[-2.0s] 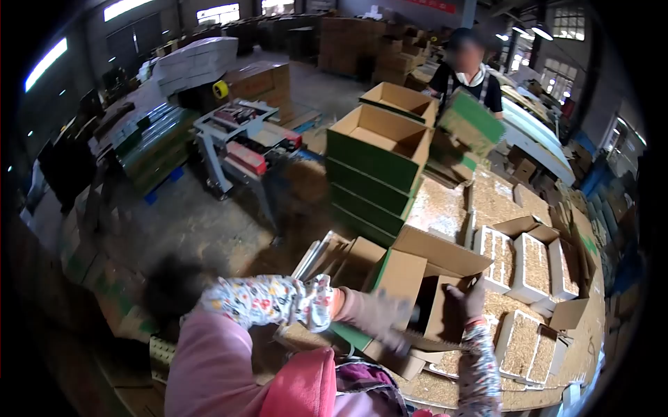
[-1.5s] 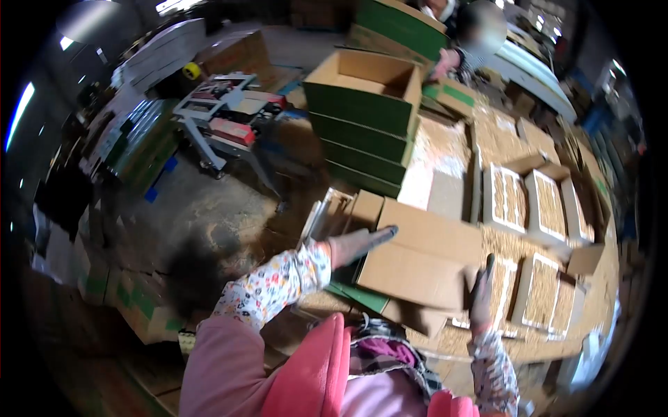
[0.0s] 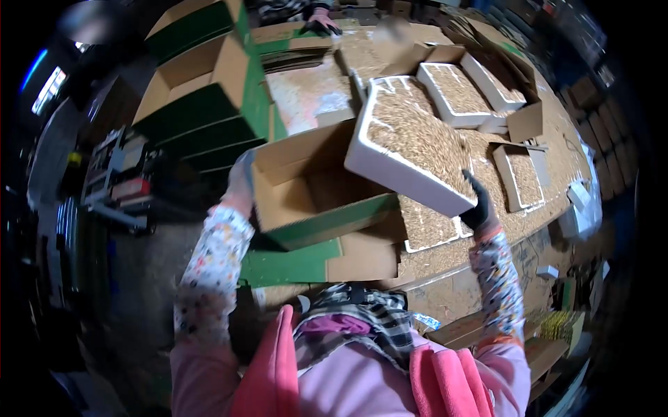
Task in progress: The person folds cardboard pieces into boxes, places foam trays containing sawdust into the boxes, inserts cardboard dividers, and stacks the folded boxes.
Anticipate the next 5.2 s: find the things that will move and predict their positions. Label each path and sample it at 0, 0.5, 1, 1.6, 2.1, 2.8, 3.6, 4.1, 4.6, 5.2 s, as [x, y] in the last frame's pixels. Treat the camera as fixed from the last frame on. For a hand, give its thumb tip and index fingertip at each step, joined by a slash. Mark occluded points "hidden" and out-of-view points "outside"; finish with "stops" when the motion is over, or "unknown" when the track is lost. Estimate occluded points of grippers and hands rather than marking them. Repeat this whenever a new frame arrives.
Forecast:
green and brown cardboard box: [318, 186] [320, 189] [325, 186] [302, 184] [327, 191] [246, 22] [177, 66] stops
green and brown cardboard box: [318, 259] [318, 259] [318, 259] [318, 259] [318, 259] [318, 259] [343, 161] [360, 178] [351, 202] [299, 214]
foam tray of sawdust: [412, 146] [313, 181] [317, 160] hidden hidden hidden hidden hidden hidden hidden
cardboard divider sheet: [405, 60] [405, 60] [387, 68] [308, 181] [328, 196] outside hidden hidden hidden hidden
left hand: [255, 154]/[267, 152] [269, 163]/[264, 156] [274, 159]/[265, 153] [298, 209]/[301, 193] [293, 194]/[273, 191] [147, 136]/[150, 132] [221, 163]/[219, 159] [340, 254]/[319, 222] [280, 221]/[268, 219] [267, 177]/[251, 159]
right hand: [451, 202]/[462, 174] [367, 179]/[371, 156] [398, 60]/[399, 62] [313, 220]/[309, 191] [366, 185]/[371, 162] [326, 43]/[320, 41] [437, 130]/[434, 120] [369, 168]/[374, 138] [385, 196]/[376, 178] [384, 159]/[382, 142]

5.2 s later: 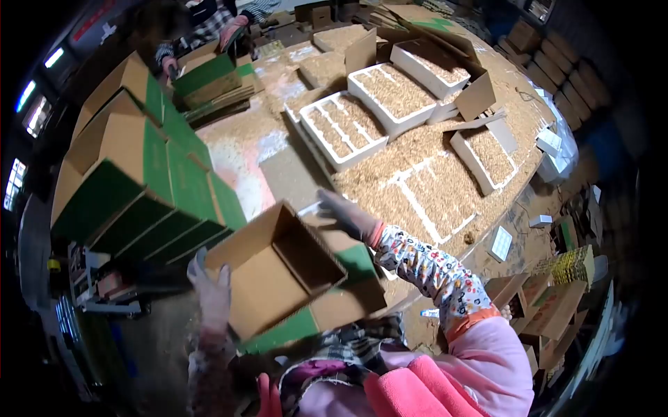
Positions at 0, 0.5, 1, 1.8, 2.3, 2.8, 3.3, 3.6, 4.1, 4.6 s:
green and brown cardboard box: [273, 269] [268, 280] [268, 264] [280, 272] [266, 286] [260, 257] [263, 281] [253, 320] [257, 291] [262, 275]
foam tray of sawdust: [391, 96] [393, 103] [313, 200] [273, 259] [248, 290] [260, 258] [263, 282] [262, 318] [233, 293] hidden
cardboard divider sheet: [292, 177] [292, 177] [292, 177] [292, 177] [292, 177] [288, 183] [283, 124] [262, 201] [295, 279] [256, 266]
left hand: [222, 269]/[202, 254] [222, 265]/[205, 253] [200, 248]/[217, 240] [203, 248]/[211, 240] [206, 275]/[196, 262] [210, 271]/[198, 262] [205, 271]/[175, 259] [258, 327]/[224, 294] [271, 319]/[248, 287] [271, 313]/[266, 292]
right hand: [333, 205]/[326, 187] [403, 125]/[403, 128] [394, 206]/[381, 193] [334, 255]/[331, 221] [300, 288]/[299, 249] [273, 166]/[278, 149] [323, 121]/[320, 112] [318, 228]/[310, 201] [300, 257]/[290, 231] [288, 287]/[269, 264]

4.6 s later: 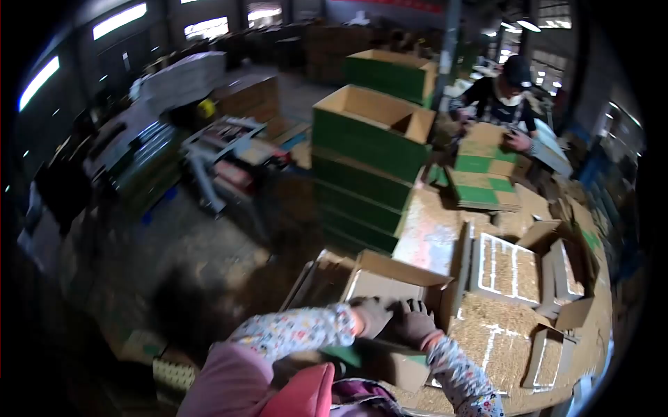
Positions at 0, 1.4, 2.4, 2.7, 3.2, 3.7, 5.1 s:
green and brown cardboard box: [397, 302] [375, 120] [370, 99] stops
green and brown cardboard box: [381, 365] [381, 365] [394, 313] [390, 317] [398, 326] [368, 311] [370, 307]
foam tray of sawdust: [470, 349] [470, 349] [470, 349] [470, 349] [470, 349] [470, 349] [440, 322]
left hand: [374, 328]/[383, 314] [321, 160]/[304, 146] [402, 350]/[393, 339] [393, 329]/[383, 286] [386, 320]/[383, 317] [374, 281]/[374, 259] [384, 272]/[385, 263]
right hand: [398, 324]/[403, 301] [438, 135]/[431, 135] [447, 302]/[478, 285] [463, 308]/[466, 299] [477, 336]/[450, 331] [465, 329]/[474, 326] [480, 322]/[496, 305]

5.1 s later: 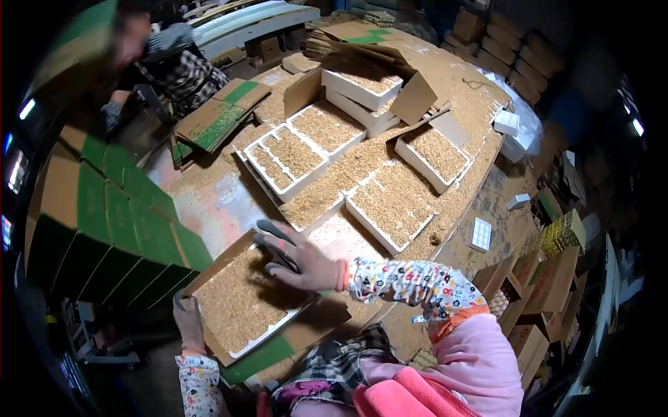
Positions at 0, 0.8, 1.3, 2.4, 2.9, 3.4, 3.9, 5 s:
green and brown cardboard box: [250, 297] [242, 327] [242, 308] [20, 213] hidden hidden hidden hidden
green and brown cardboard box: [303, 334] [303, 334] [303, 334] [303, 334] [256, 305] [252, 291] [265, 305] [261, 298]
foam tray of sawdust: [250, 297] [226, 329] hidden hidden hidden hidden hidden hidden
cardboard divider sheet: hidden [250, 269] [244, 314] hidden hidden hidden hidden hidden
left hand: [193, 298]/[187, 290] [182, 291]/[173, 285] [206, 317]/[198, 303] [60, 294]/[50, 298] [177, 326]/[168, 324] [226, 353]/[221, 340] [227, 335]/[190, 318] [201, 351]/[192, 340]
right hand: [280, 256]/[268, 232] [242, 330]/[237, 325] [274, 268]/[257, 261] [94, 159]/[85, 155] [297, 236]/[296, 223] [251, 257]/[254, 226] [257, 254]/[244, 216] [271, 276]/[270, 254]

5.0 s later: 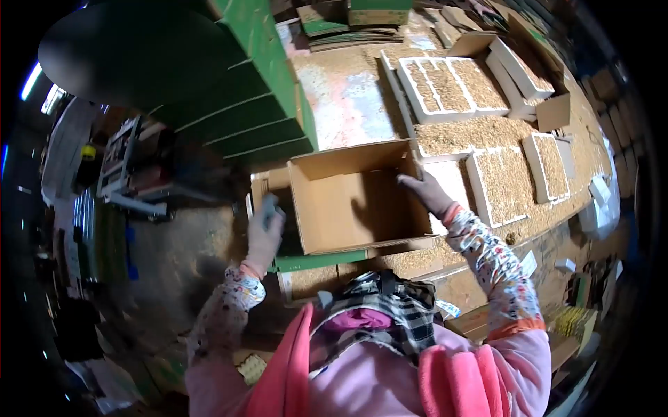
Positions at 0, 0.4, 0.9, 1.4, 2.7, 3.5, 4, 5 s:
green and brown cardboard box: [360, 198] [368, 190] [364, 189] [364, 189] [375, 177] [368, 187] stops
foam tray of sawdust: [501, 186] [502, 184] [478, 179] [357, 185] [362, 186] [374, 233] [374, 233] hidden
cardboard divider sheet: hidden hidden hidden hidden hidden [309, 187] [305, 187] [355, 196]
cardboard divider sheet: hidden hidden hidden hidden hidden [392, 146] [443, 100] [439, 74]
left hand: [276, 223]/[270, 207] [299, 172]/[296, 151] [289, 164]/[296, 158] [303, 158]/[305, 152] [312, 157]/[303, 155] [258, 168]/[243, 147] [330, 206]/[305, 166] [304, 187]/[290, 182]
right hand: [407, 178]/[410, 158] [511, 206]/[515, 210] [510, 216]/[500, 205] [402, 183]/[406, 168] [556, 90]/[574, 112] [398, 213]/[382, 212] [458, 133]/[453, 93] [430, 162]/[420, 145]

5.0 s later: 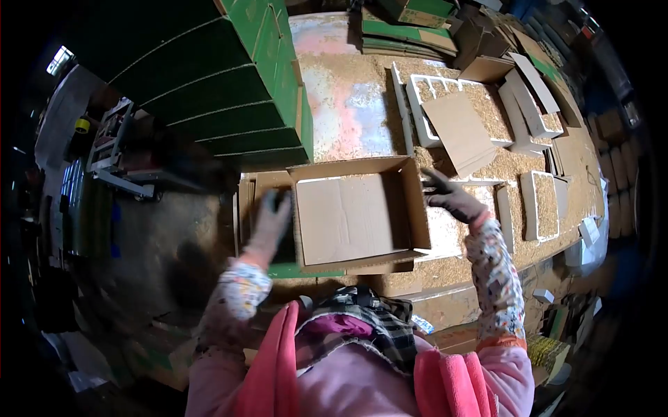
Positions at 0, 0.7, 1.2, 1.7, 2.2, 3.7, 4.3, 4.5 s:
green and brown cardboard box: [324, 271] [324, 271] [324, 271] [306, 229] [446, 237] [516, 235] [523, 217] [521, 225]
stack of flattened cartons: [313, 273] [313, 273] [313, 273] [300, 234] [446, 244] [479, 272] stops
left hand: [293, 202]/[279, 193] [61, 53]/[54, 54] [184, 165]/[176, 156] [246, 220]/[239, 214] [387, 234]/[359, 222] [472, 219]/[474, 227] [464, 189]/[451, 156] [460, 203]/[456, 174]
right hand: [426, 195]/[418, 174] outside [366, 107]/[362, 103] [375, 236]/[378, 234] [494, 232]/[491, 222] [533, 196]/[511, 196] [519, 239]/[516, 218] [561, 231]/[563, 238]

